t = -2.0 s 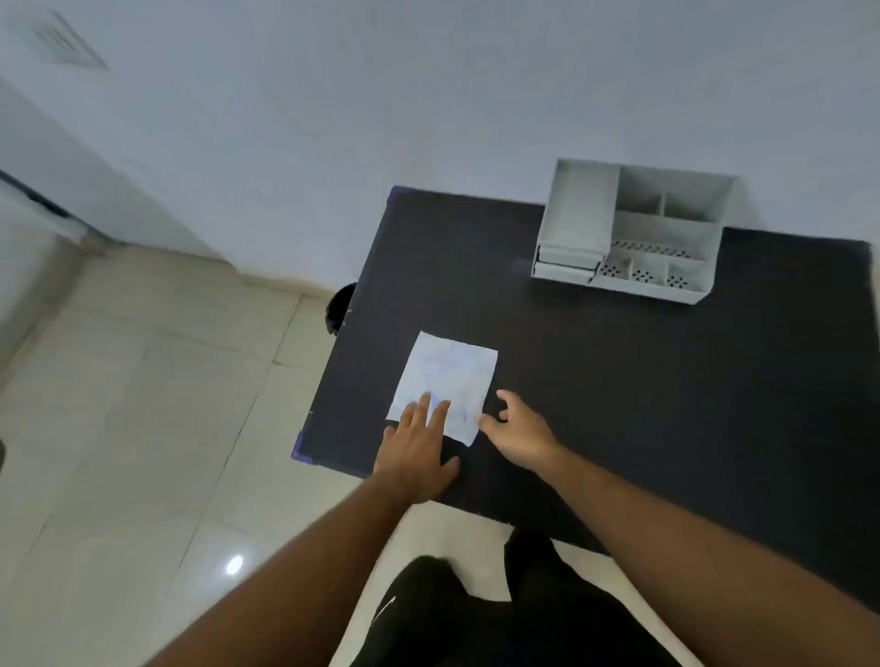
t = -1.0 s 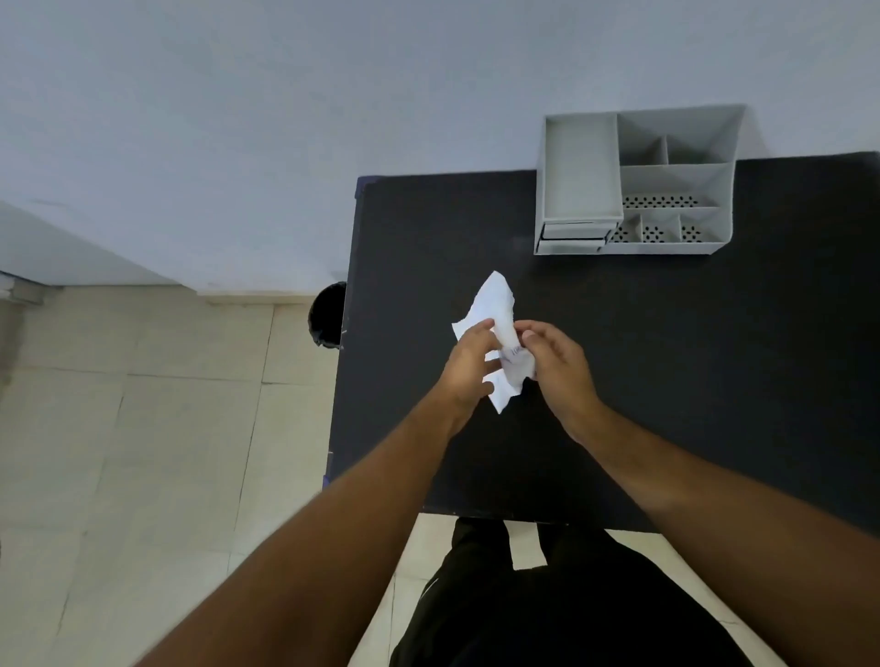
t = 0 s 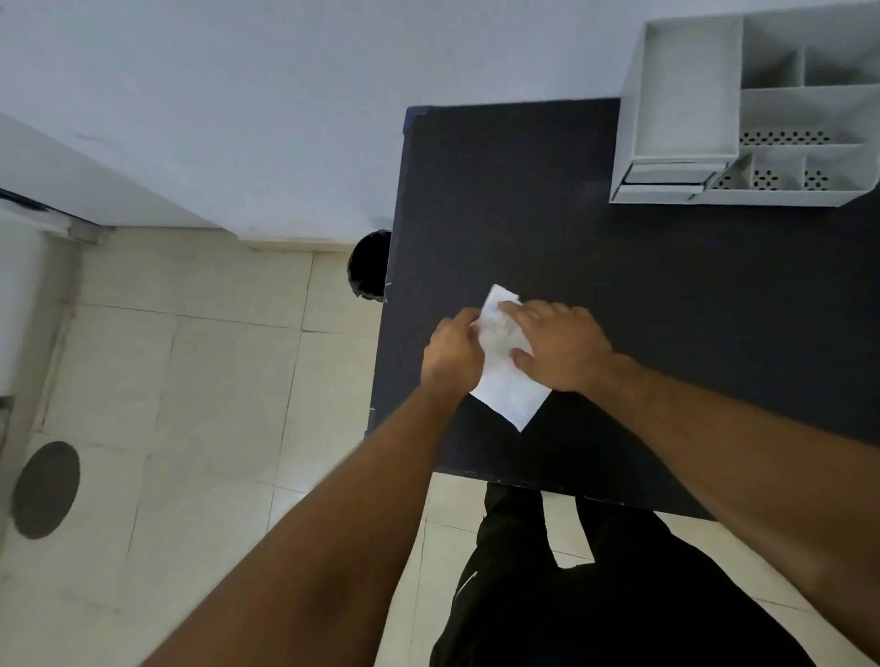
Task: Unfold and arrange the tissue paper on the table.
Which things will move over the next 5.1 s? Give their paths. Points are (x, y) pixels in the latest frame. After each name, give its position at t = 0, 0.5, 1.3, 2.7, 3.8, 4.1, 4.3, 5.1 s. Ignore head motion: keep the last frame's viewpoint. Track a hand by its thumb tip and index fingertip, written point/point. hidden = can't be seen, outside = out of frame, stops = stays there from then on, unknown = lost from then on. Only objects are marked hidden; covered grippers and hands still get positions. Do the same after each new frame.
white paper packet with blue print: (503, 358) (546, 372) (522, 348) (529, 335) (536, 315) (535, 311) (536, 311) (550, 323)
left hand: (470, 322)/(477, 312) (530, 356)/(505, 326) (533, 366)/(507, 320) (541, 365)/(511, 306) (584, 324)/(584, 328) (591, 326)/(590, 330) (579, 323)/(578, 327) (524, 307)/(519, 320)
right hand: (511, 349)/(507, 301) (575, 347)/(598, 329) (549, 350)/(560, 325) (577, 306)/(577, 306) (610, 316)/(595, 318) (606, 316)/(593, 318) (615, 313)/(605, 314) (647, 315)/(623, 319)

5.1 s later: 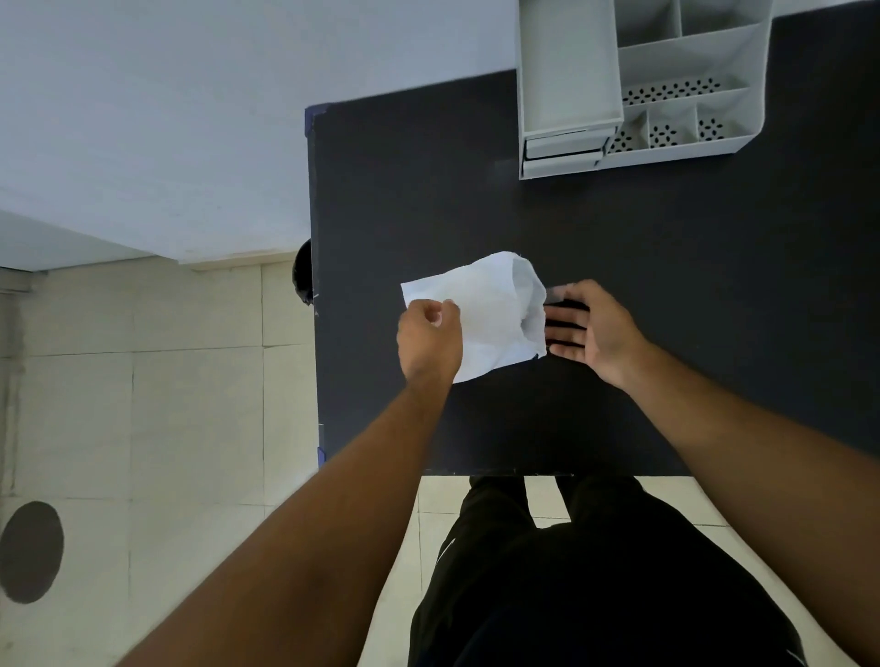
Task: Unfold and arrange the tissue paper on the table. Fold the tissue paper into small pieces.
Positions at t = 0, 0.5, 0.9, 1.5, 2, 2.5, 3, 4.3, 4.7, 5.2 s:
white paper packet with blue print: (474, 314) (478, 319) (460, 268) (462, 314) (475, 317) (475, 295) (499, 291) (432, 305) (427, 305) (440, 296)
white tissue paper: hidden hidden hidden hidden hidden hidden hidden (510, 301) (493, 308) (503, 304)
left hand: (446, 301)/(445, 314) (434, 299)/(427, 297) (385, 245)/(411, 270) (390, 323)/(398, 340) (411, 301)/(416, 312) (448, 272)/(436, 282) (445, 241)/(452, 249) (491, 357)/(470, 307) (462, 323)/(454, 315) (475, 324)/(453, 303)
right hand: (564, 291)/(544, 297) (505, 297)/(538, 257) (493, 283)/(489, 248) (514, 331)/(517, 301) (514, 318)/(535, 287) (535, 307)/(543, 291) (571, 301)/(571, 279) (516, 309)/(539, 281) (493, 320)/(492, 313) (503, 308)/(509, 300)

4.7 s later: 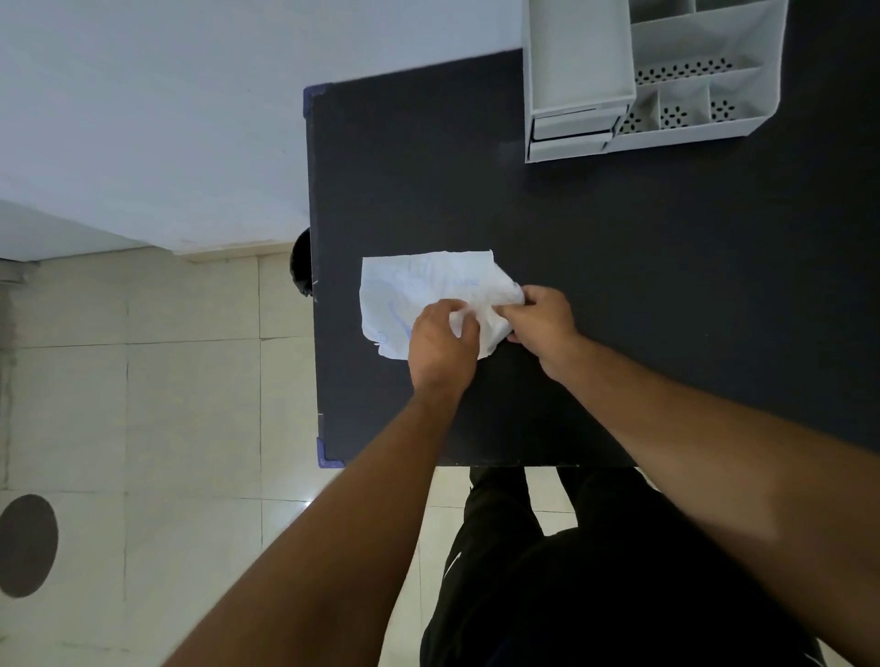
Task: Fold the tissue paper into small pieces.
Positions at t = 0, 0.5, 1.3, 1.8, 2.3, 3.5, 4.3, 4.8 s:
white paper packet with blue print: (430, 292) (444, 282) (444, 273) (423, 280) (416, 282) (422, 276) (429, 281) (429, 283)
white tissue paper: (498, 294) (509, 290) (513, 283) (506, 278) (504, 281) (515, 272) (528, 275) (533, 282)
left hand: (467, 310)/(458, 302) (480, 310)/(457, 290) (493, 296)/(467, 266) (484, 296)/(466, 250) (483, 299)/(459, 259) (496, 336)/(461, 258) (496, 341)/(470, 261) (521, 345)/(480, 266)
right hand: (498, 307)/(497, 300) (508, 295)/(515, 287) (522, 278)/(519, 272) (503, 263)/(512, 258) (496, 286)/(509, 273) (507, 290)/(530, 257) (530, 288)/(545, 258) (539, 279)/(557, 259)

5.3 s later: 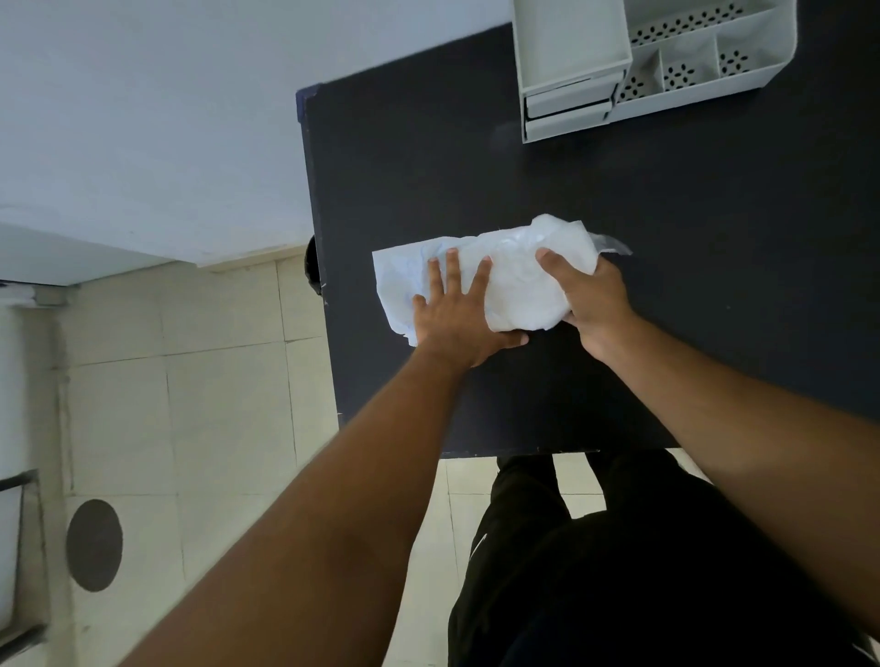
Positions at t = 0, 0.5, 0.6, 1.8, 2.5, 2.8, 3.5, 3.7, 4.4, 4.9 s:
white paper packet with blue print: (422, 285) (428, 278) (427, 281) (442, 280) (457, 299) stops
white tissue paper: (532, 274) (536, 272) (543, 267) (566, 239) (565, 154) (517, 162) (493, 190) (512, 182) (539, 164) (523, 172)
left hand: (529, 337)/(481, 256) (516, 339)/(477, 250) (515, 337)/(476, 250) (516, 344)/(467, 252) (509, 159)/(556, 198) (487, 164)/(529, 193) (509, 219)/(497, 218) (523, 216)/(512, 214) (493, 220)/(499, 226) (497, 205)/(435, 174)
right hand: (540, 255)/(551, 243) (538, 269)/(564, 240) (547, 266)/(571, 239) (568, 252)/(591, 230) (559, 180)/(568, 194) (528, 208)/(523, 194) (543, 184)/(554, 149) (553, 182)/(560, 184) (561, 178)/(558, 134) (555, 185)/(545, 149)

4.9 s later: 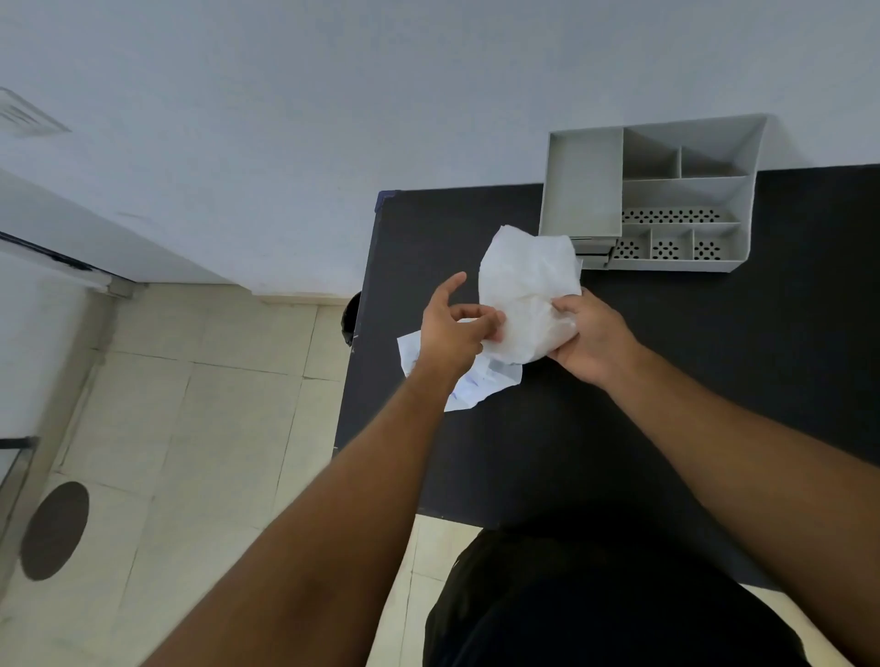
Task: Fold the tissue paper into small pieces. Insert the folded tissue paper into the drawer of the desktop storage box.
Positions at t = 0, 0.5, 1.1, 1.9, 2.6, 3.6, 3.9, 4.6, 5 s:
white tissue paper: (527, 293) (524, 302) (491, 291) (480, 269) (484, 283) (572, 276) (575, 283) stops
gray storage box drawer: (593, 250) (593, 250) (593, 250) (575, 244) (577, 285) hidden hidden hidden hidden
left hand: (501, 312)/(462, 279) (515, 316)/(507, 324) (494, 304)/(470, 293) (480, 271)/(460, 266) (484, 286)/(468, 280) (557, 283)/(524, 272) (550, 298)/(519, 272) (557, 293)/(527, 263) (550, 293)/(526, 269)
right hand: (548, 308)/(548, 280) (546, 304)/(542, 284) (539, 304)/(555, 260) (564, 258)/(557, 264) (567, 329)/(563, 338) (604, 274)/(609, 263) (599, 294)/(609, 279) (597, 295)/(637, 261) (599, 300)/(645, 265)

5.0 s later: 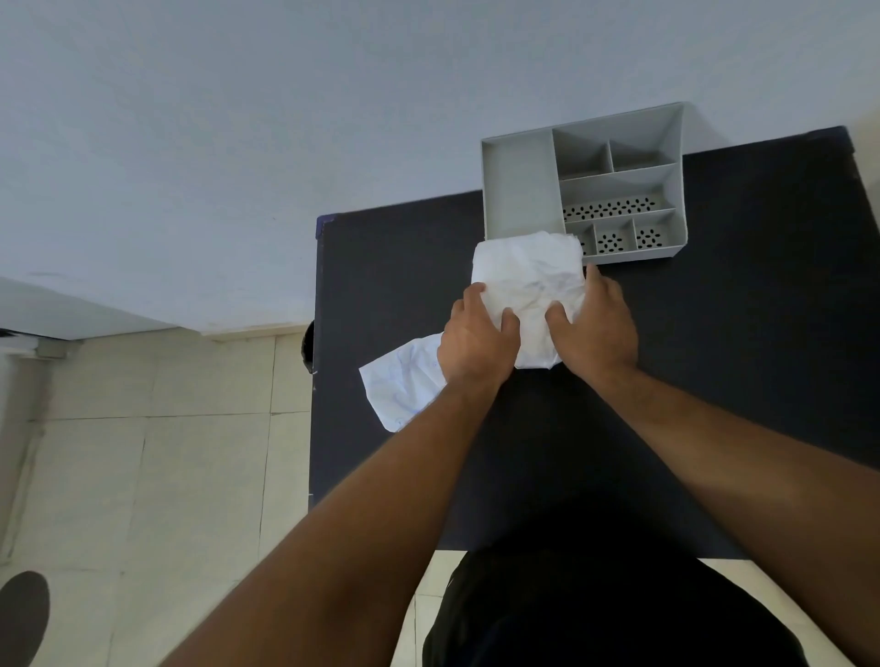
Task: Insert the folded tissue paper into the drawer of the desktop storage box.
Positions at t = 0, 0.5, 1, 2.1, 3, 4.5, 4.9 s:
white tissue paper: (529, 292) (525, 271) (523, 275) (522, 286) (523, 273) stops
left hand: (506, 305)/(478, 283) (526, 317)/(514, 279) (523, 332)/(514, 286) (512, 315)/(500, 286) (523, 326)/(516, 282) (522, 321)/(510, 295) (525, 316)/(503, 286)
right hand: (554, 304)/(593, 263) (528, 321)/(535, 270) (520, 329)/(527, 275) (524, 309)/(543, 268) (512, 337)/(530, 275) (540, 317)/(546, 289) (530, 319)/(544, 282)

